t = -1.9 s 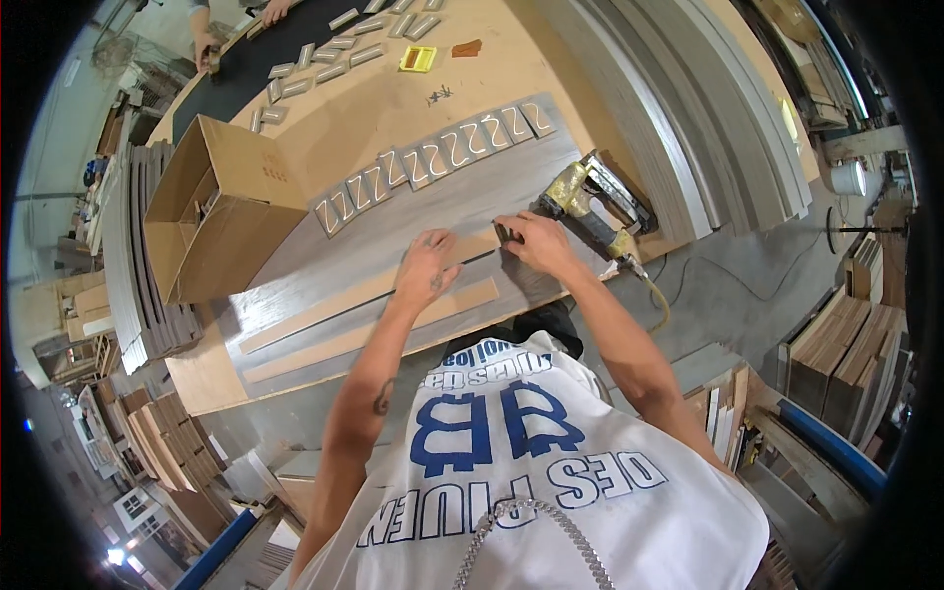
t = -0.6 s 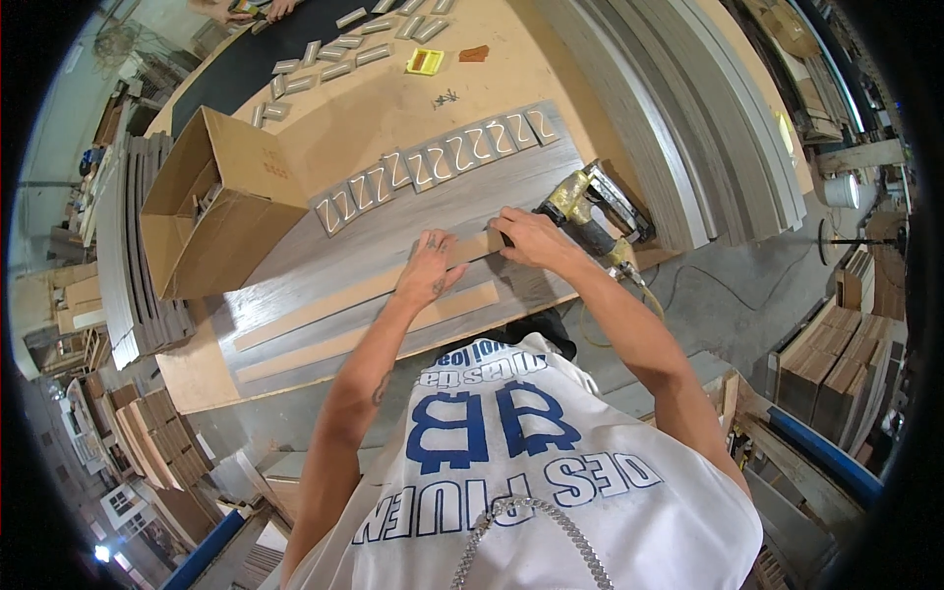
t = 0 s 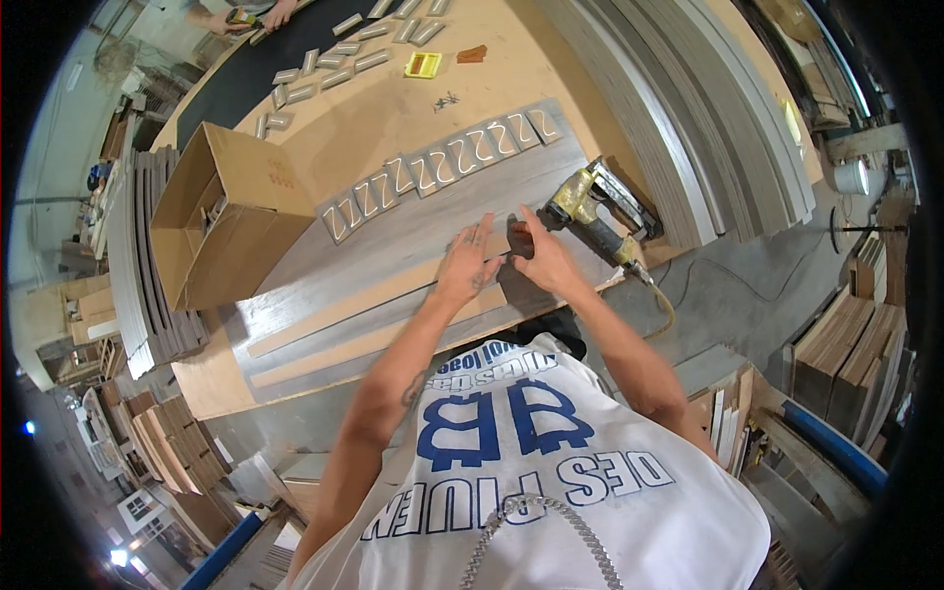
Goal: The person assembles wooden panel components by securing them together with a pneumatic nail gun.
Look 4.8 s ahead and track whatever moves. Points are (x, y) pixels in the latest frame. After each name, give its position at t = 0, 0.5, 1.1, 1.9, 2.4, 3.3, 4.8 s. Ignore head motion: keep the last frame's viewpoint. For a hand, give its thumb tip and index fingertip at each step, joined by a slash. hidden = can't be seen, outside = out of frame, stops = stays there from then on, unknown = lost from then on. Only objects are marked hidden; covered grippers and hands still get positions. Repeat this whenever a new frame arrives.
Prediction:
yellow pneumatic nail gun: (596, 211) (596, 211) (591, 198) (559, 248) (551, 250) (546, 236) (524, 261)
long tan wooden strip: (375, 296) (381, 294) (375, 299) (371, 299) (367, 301) (366, 301) (356, 306)
small grey wooden block: (518, 236) (516, 239) (513, 242) (510, 247) (509, 246) (510, 241) (482, 257)
left hand: (501, 262)/(488, 215) (495, 263)/(484, 218) (497, 258)/(488, 221) (505, 258)/(501, 213) (502, 256)/(498, 210) (508, 256)/(503, 213) (486, 266)/(477, 239)
right hand: (518, 262)/(522, 209) (517, 260)/(525, 217) (570, 227)/(593, 187) (549, 257)/(554, 254) (538, 256)/(548, 260) (531, 242)/(551, 256) (506, 269)/(525, 272)

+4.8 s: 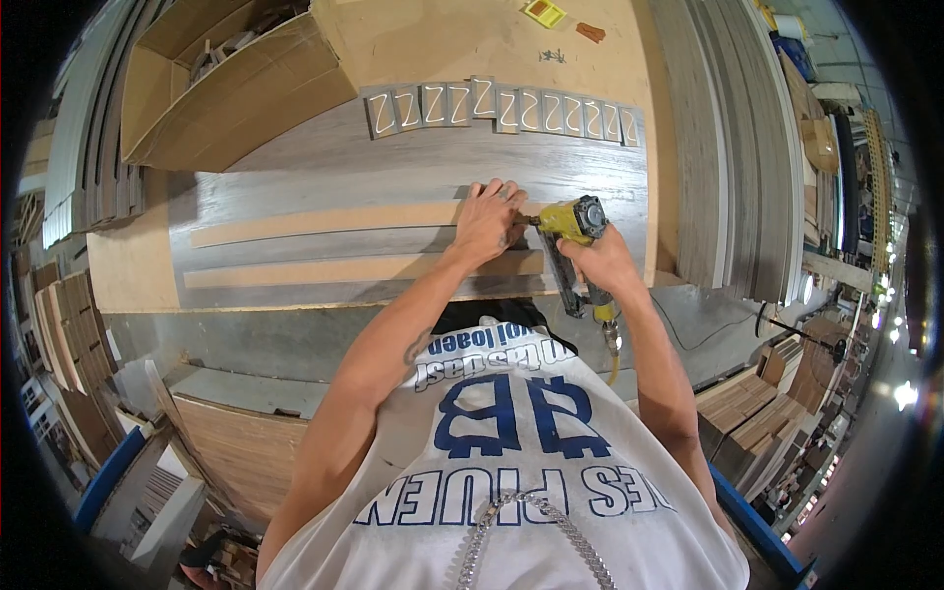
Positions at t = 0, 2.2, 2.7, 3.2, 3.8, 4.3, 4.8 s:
yellow pneumatic nail gun: (574, 240) (642, 229) stops
long tan wooden strip: (354, 220) (409, 221) (415, 220) (383, 229) (426, 248) (267, 38) (384, 220)
long tan wooden strip: (351, 270) hidden hidden (386, 249) (419, 264) (175, 89) (386, 244)
right hand: (562, 243)/(571, 251) (498, 259)/(489, 206) (495, 259)/(487, 205) (494, 261)/(487, 198) (543, 319)/(548, 262) (530, 343)/(561, 248) (546, 216)/(541, 206)

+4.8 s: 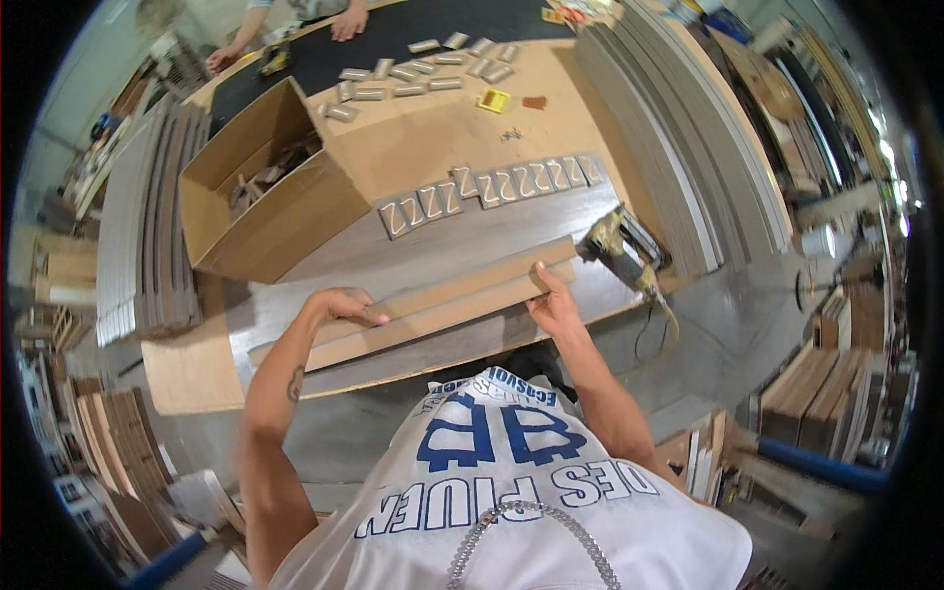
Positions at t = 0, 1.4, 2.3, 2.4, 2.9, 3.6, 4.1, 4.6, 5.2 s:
long tan wooden strip: (413, 302) (415, 337) (425, 329) (425, 328) (436, 334) stops
long tan wooden strip: (420, 324) (410, 319) (412, 306) stops
small grey wooden block with glue: (592, 170) (608, 209) (601, 215) (592, 267) (573, 301) (576, 300) (569, 299) stops
left hand: (377, 333)/(376, 332) (259, 338)/(243, 340) (522, 327)/(520, 297) stops
right hand: (542, 265)/(537, 260) (591, 226)/(603, 208) (609, 243)/(628, 211) (604, 291)/(618, 254) (570, 318)/(568, 279) (568, 317)/(571, 269) (564, 319)/(563, 272) (565, 317)/(557, 275) (564, 317)/(556, 275)

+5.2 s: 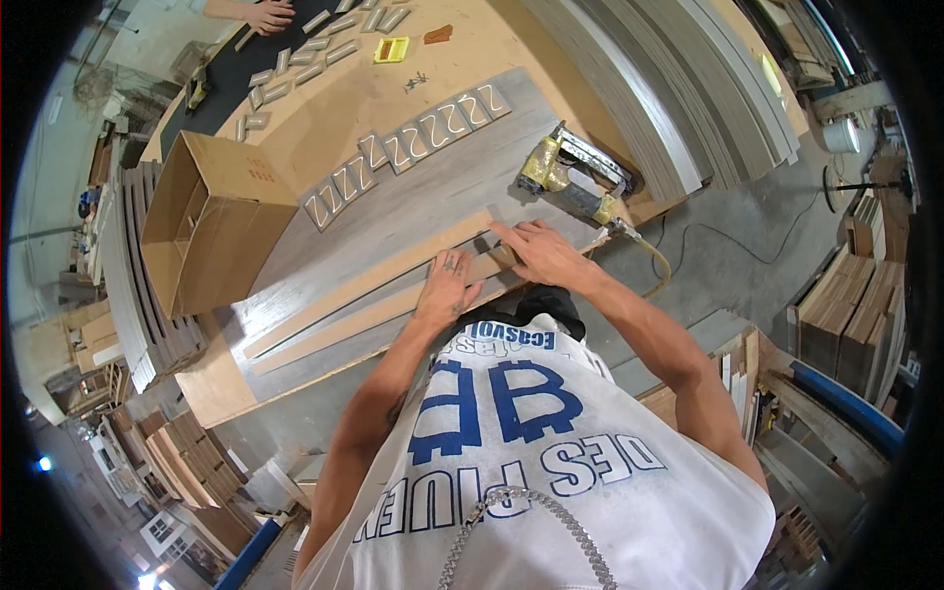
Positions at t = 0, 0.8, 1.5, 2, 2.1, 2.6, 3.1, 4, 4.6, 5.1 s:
yellow pneumatic nail gun: (572, 176) (572, 176) (574, 204) (537, 267) (535, 267) (535, 268) (523, 271) (550, 262) (500, 290) (493, 290)
left hand: (480, 285)/(470, 253) (492, 280)/(482, 242) (503, 277)/(493, 241) (499, 282)/(497, 241) (498, 282)/(497, 240) (499, 283)/(498, 239) (500, 282)/(498, 238) (489, 284)/(477, 248) stops
right hand: (520, 267)/(496, 225) (511, 282)/(535, 228) (577, 216)/(584, 180) (545, 274)/(557, 275) (543, 275)/(555, 275) (551, 276)/(557, 269) (543, 275)/(554, 276) (560, 266)/(577, 259) (519, 300)/(530, 286) (513, 296)/(527, 283)

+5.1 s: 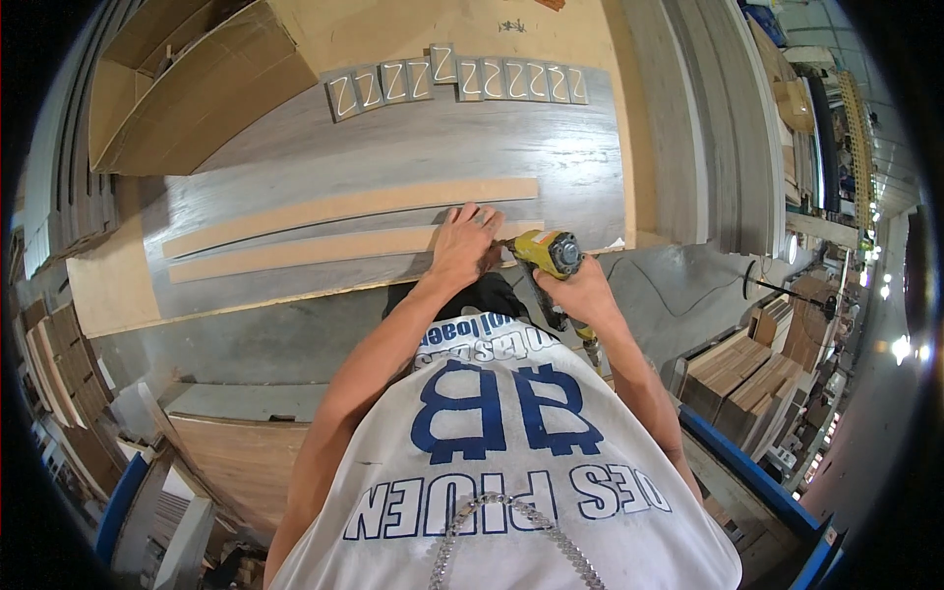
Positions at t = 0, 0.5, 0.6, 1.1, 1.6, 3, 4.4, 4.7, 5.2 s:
yellow pneumatic nail gun: (550, 263) (550, 249) (549, 246) (592, 228) (597, 187) (600, 191) (621, 192) stops
left hand: (495, 251)/(499, 218) (499, 255)/(500, 219) (498, 255)/(500, 219) (502, 256)/(502, 224) (506, 247)/(516, 211) (513, 251)/(524, 216) (502, 239)/(506, 208) (490, 242)/(500, 213) (493, 246)/(498, 217)
right hand: (539, 273)/(545, 264) (539, 259)/(545, 259) (539, 257)/(546, 257) (580, 235)/(588, 221) (575, 207)/(606, 179) (569, 211)/(601, 184) (540, 240)/(535, 215) (529, 241)/(528, 220) (525, 247)/(523, 225)

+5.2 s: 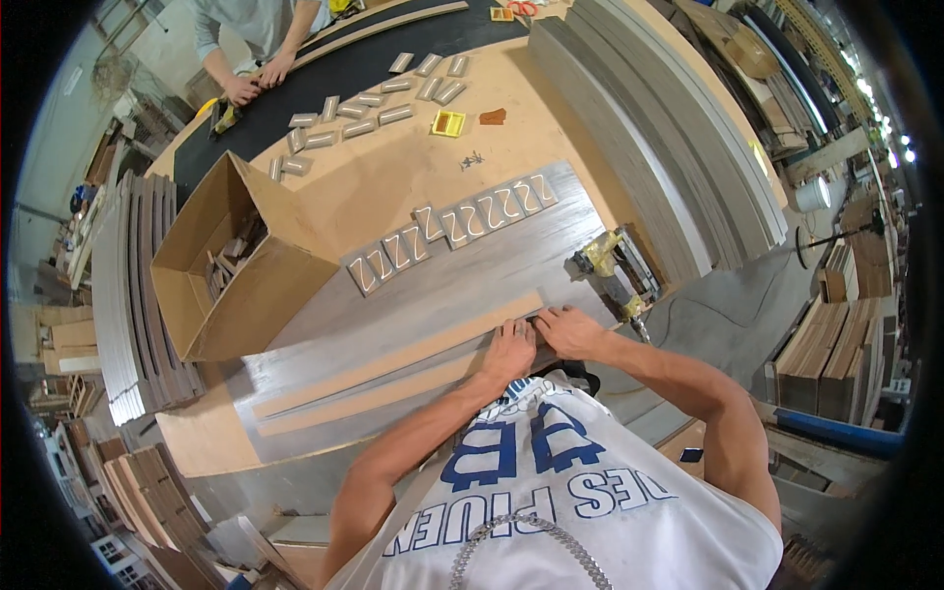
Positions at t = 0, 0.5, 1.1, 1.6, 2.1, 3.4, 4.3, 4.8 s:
small grey wooden block with glue: (544, 189) (560, 198) (555, 199) (555, 197) (543, 297) (519, 294) stops
small grey wooden block with glue: (527, 196) (527, 196) (527, 196) (545, 175) (507, 297) hidden hidden hidden
left hand: (528, 353)/(524, 328) (494, 332)/(483, 306) (491, 332)/(482, 304) (497, 328)/(488, 301) (496, 335)/(485, 307) (488, 332)/(480, 306) (506, 320)/(512, 284) (507, 317)/(509, 283)
right hand: (554, 345)/(546, 327) (554, 214)/(562, 193) (549, 206)/(563, 193) (548, 201)/(565, 190) (545, 312)/(539, 287) (521, 311)/(517, 293) (515, 302)/(523, 281) (511, 306)/(518, 280)

